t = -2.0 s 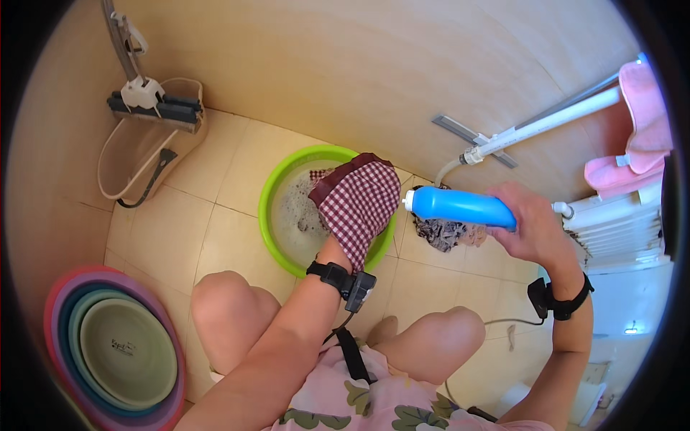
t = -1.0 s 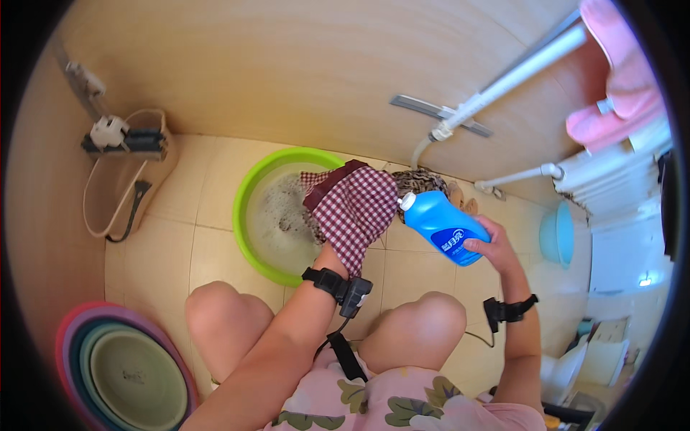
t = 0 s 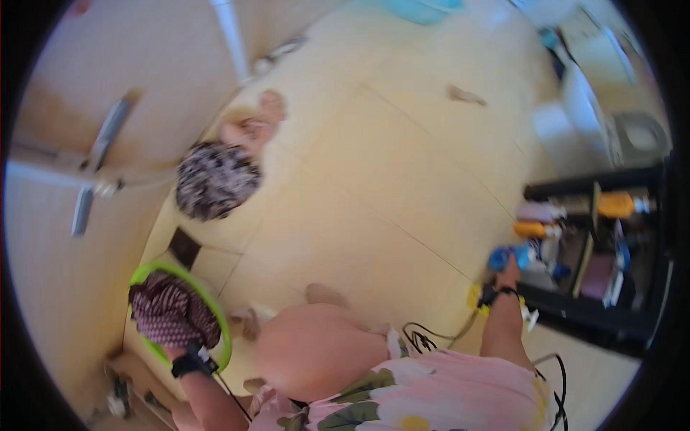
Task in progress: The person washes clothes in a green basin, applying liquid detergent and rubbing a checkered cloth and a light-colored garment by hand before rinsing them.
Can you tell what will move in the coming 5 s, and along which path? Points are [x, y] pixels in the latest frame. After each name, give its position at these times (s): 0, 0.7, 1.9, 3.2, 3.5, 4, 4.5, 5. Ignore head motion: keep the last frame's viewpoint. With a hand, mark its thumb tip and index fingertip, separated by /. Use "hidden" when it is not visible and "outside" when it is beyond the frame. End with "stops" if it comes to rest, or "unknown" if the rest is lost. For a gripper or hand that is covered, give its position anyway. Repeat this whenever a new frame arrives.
maroon and white checkered cloth: [171, 311] [165, 295] [143, 313] [201, 301] [204, 289] [181, 284] [171, 302] [177, 311]
left hand: [173, 310]/[164, 299] [163, 286]/[152, 271] [147, 337]/[146, 328] [172, 289]/[175, 272] [176, 281]/[180, 267] [167, 299]/[167, 288] [153, 313]/[150, 304] [173, 319]/[169, 311]
right hand: [495, 267]/[508, 251] [180, 245]/[154, 220] [121, 281]/[108, 258] [158, 283]/[162, 276] [155, 276]/[160, 269] [139, 238]/[149, 241] [168, 272]/[164, 265] [177, 333]/[167, 331]

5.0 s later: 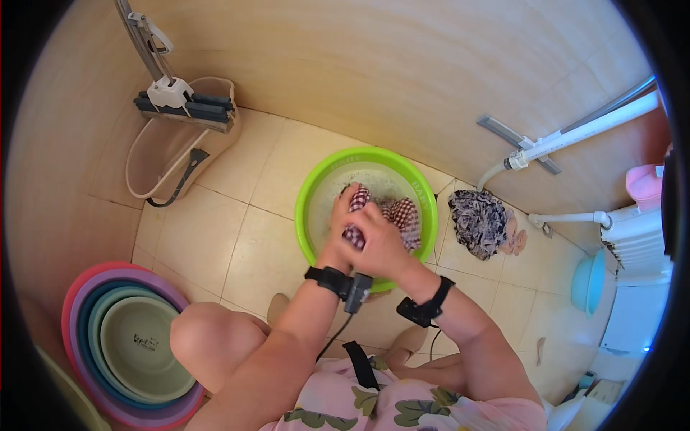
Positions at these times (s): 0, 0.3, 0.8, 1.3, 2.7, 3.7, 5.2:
maroon and white checkered cloth: [383, 215] [395, 218] [390, 233] [382, 221] [391, 232] [374, 230] [381, 231]
left hand: [356, 203]/[358, 193] [362, 192]/[386, 198] [373, 197]/[391, 202] [362, 181]/[364, 180] [372, 194]/[379, 196] [366, 203]/[368, 202] [356, 214]/[351, 210]
right hand: [359, 220]/[357, 206] [365, 218]/[372, 218] [388, 193]/[391, 199] [402, 194]/[402, 197] [393, 194]/[397, 194] [373, 201]/[380, 199] [397, 212]/[401, 201]

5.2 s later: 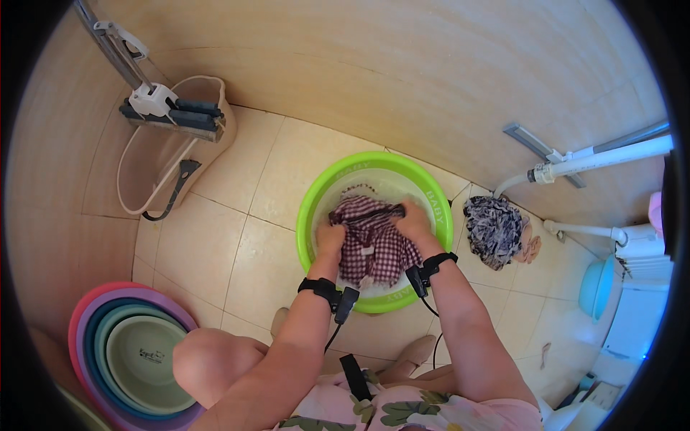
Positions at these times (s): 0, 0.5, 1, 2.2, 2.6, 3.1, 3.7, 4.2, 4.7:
maroon and white checkered cloth: [373, 237] [369, 223] [367, 245] [366, 237] [360, 241] [367, 237] [358, 237] [368, 241] [356, 218]
left hand: [345, 221]/[338, 215] [341, 204]/[352, 199] [341, 228]/[335, 221] [332, 205]/[339, 202] [341, 211]/[348, 204] [338, 217]/[333, 211] [348, 213]/[352, 203] [333, 209]/[330, 203] [342, 211]/[352, 210]
right hand: [390, 216]/[393, 203] [340, 236]/[344, 217] [378, 224]/[385, 210] [379, 213]/[378, 195] [336, 223]/[341, 215] [381, 225]/[387, 197] [351, 209]/[361, 209] [388, 219]/[395, 195] [335, 235]/[339, 222]

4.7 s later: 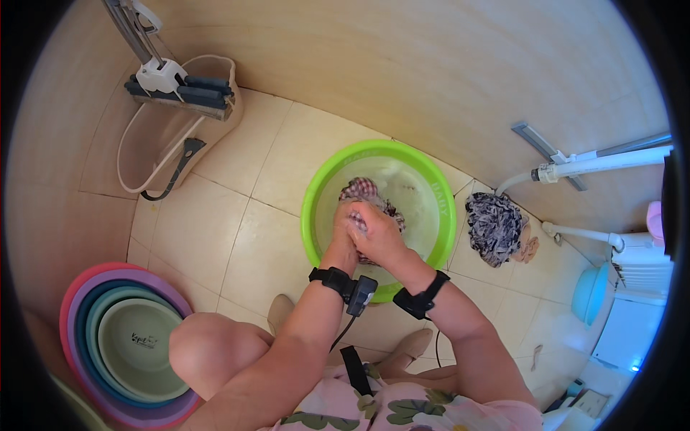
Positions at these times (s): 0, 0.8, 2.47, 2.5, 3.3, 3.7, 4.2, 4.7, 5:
maroon and white checkered cloth: [369, 205] [392, 216] [379, 216] [379, 214] [375, 227] [376, 222] [382, 220] [362, 226] [381, 241]
left hand: [354, 198]/[364, 197] [373, 215]/[356, 211] [358, 184]/[351, 182] [359, 178]/[355, 181] [357, 211]/[358, 195] [359, 182]/[376, 191] [353, 179]/[353, 178] [339, 181]/[357, 184] [373, 188]/[379, 191]
right hand: [348, 220]/[352, 207] [401, 216]/[405, 206] [395, 205]/[399, 185] [390, 206]/[395, 185] [381, 212]/[394, 198] [361, 233]/[362, 205] [402, 188]/[409, 189] [352, 233]/[351, 202] [375, 197]/[382, 194]

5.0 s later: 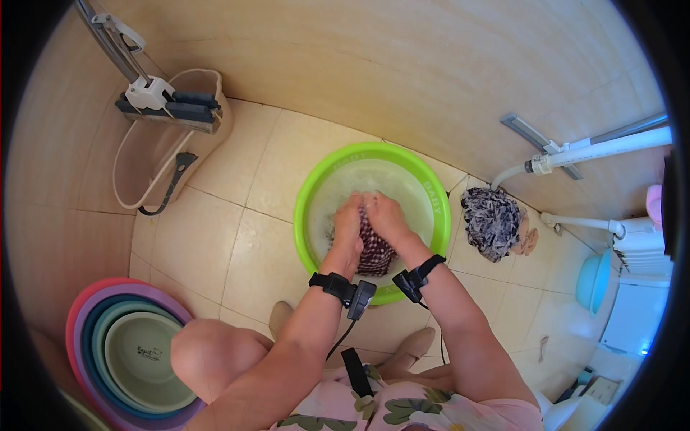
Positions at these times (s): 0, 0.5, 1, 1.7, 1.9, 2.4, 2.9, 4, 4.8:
maroon and white checkered cloth: [371, 244] [368, 233] [373, 242] [354, 222] [363, 236] [366, 232] [363, 225] [369, 240] [356, 219]
left hand: [358, 191]/[364, 193] [334, 200]/[331, 198] [356, 195]/[363, 197] [337, 182]/[355, 186] [342, 197]/[349, 200] [353, 215]/[341, 211] [337, 217]/[346, 209] [348, 201]/[357, 203] [329, 194]/[347, 197]
right hand: [362, 200]/[368, 196] [382, 205]/[397, 189] [363, 197]/[368, 193] [351, 247]/[341, 214] [338, 228]/[341, 213] [374, 210]/[388, 192] [340, 232]/[340, 221] [354, 209]/[360, 205] [337, 252]/[328, 222]

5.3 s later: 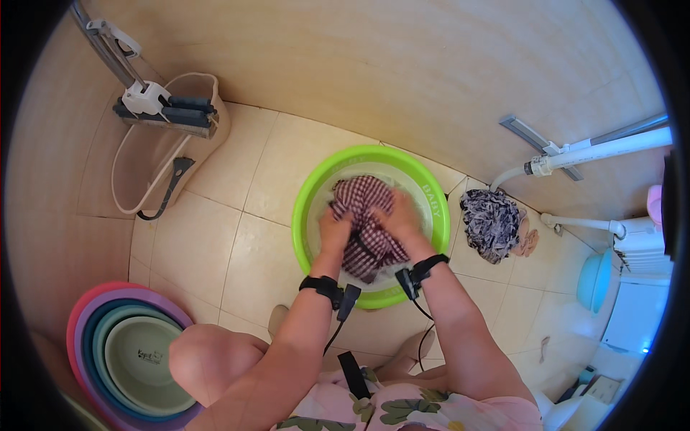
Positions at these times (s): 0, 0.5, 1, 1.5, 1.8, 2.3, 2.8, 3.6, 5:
maroon and white checkered cloth: [364, 226] [358, 218] [365, 224] [357, 223] [363, 227] [389, 216] [394, 208] [370, 215] [436, 193]
left hand: [345, 206]/[343, 198] [332, 199]/[347, 197] [343, 206]/[334, 190] [337, 193]/[355, 194] [352, 190]/[362, 191] [341, 213]/[326, 176] [458, 160]/[446, 144] [355, 241]/[370, 217] [435, 216]/[402, 144]
right hand: [377, 206]/[396, 187] [340, 253]/[331, 226] [379, 212]/[393, 190] [342, 255]/[334, 219] [351, 220]/[361, 216] [465, 191]/[468, 177] [389, 233]/[400, 170] [390, 236]/[377, 213] [468, 161]/[461, 142]

